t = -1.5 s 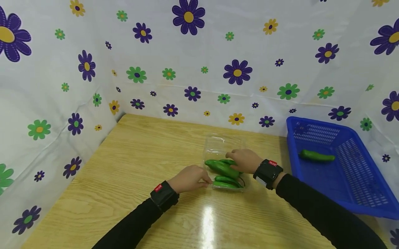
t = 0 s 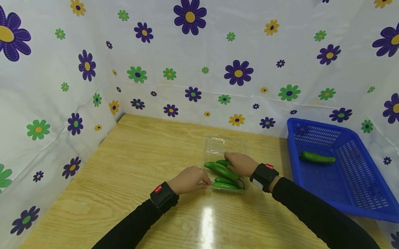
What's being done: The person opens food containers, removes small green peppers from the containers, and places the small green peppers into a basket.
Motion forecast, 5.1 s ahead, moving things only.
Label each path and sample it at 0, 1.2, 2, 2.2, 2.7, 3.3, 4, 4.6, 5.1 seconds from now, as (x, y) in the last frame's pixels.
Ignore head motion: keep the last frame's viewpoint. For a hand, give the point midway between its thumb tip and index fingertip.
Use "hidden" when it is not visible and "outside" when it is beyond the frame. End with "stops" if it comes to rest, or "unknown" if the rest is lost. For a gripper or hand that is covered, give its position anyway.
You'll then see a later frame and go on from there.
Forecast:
small slender green pepper: (226, 163) (236, 143) (313, 115) (313, 124) (309, 142) (305, 146) (305, 146) (308, 147) (308, 147)
right hand: (218, 162) (232, 142) (304, 119) (304, 127) (301, 141) (297, 146) (296, 147) (298, 144) (298, 128)

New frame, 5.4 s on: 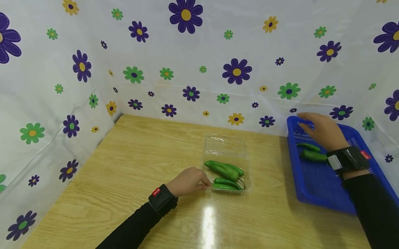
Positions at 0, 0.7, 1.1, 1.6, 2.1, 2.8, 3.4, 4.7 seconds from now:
small green pepper: (224, 187) (224, 187) (223, 186) (222, 186) (222, 186) (223, 182) (225, 175) (290, 137)
right hand: (285, 122) (221, 176) (216, 183) (215, 184) (215, 185) (215, 180) (218, 173) (278, 139)

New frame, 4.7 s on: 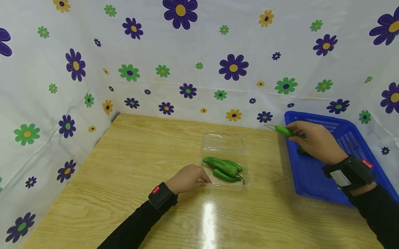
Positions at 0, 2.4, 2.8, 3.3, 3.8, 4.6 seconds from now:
small green pepper: (287, 132) (309, 160) (309, 160) (309, 161) stops
right hand: (276, 134) (297, 157) (297, 158) (297, 158) (283, 143) (217, 177)

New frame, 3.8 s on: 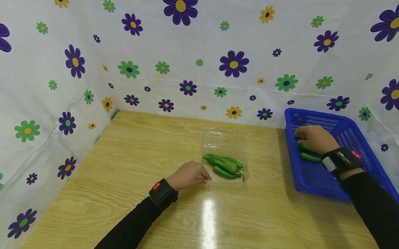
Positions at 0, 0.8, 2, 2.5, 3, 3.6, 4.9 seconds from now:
small green pepper: (226, 174) (222, 172) (219, 174) (218, 175) (218, 175) (219, 171) (286, 136)
right hand: (282, 140) (217, 173) (214, 175) (211, 175) (211, 176) (211, 172) (272, 136)

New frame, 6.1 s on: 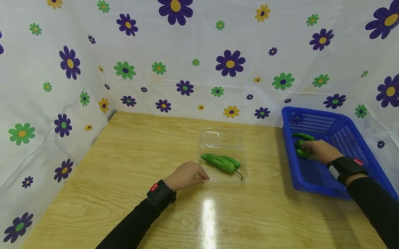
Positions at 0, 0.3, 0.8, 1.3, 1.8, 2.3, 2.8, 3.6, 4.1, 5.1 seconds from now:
small green pepper: (305, 154) (306, 157) (305, 160) (304, 162) (305, 163) (308, 164) stops
right hand: (291, 153) (293, 158) (293, 160) (292, 162) (293, 162) (292, 158) (281, 141) (225, 149) (221, 153) (220, 157)

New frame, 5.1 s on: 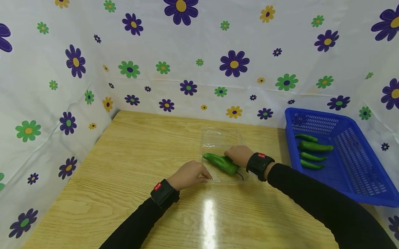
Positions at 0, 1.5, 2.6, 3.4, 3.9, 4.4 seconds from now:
small curved green pepper: (231, 160) (230, 161) (227, 150) (251, 138) (301, 133) (329, 136)
right hand: (223, 157) (219, 158) (224, 150) (244, 138) (291, 133) (319, 138)

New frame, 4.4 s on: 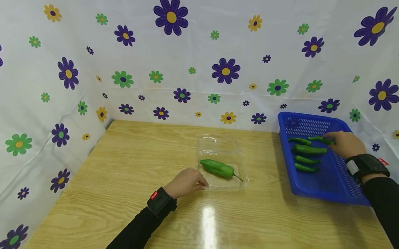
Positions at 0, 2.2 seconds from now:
small curved green pepper: (322, 139) (332, 164)
right hand: (312, 141) (323, 159)

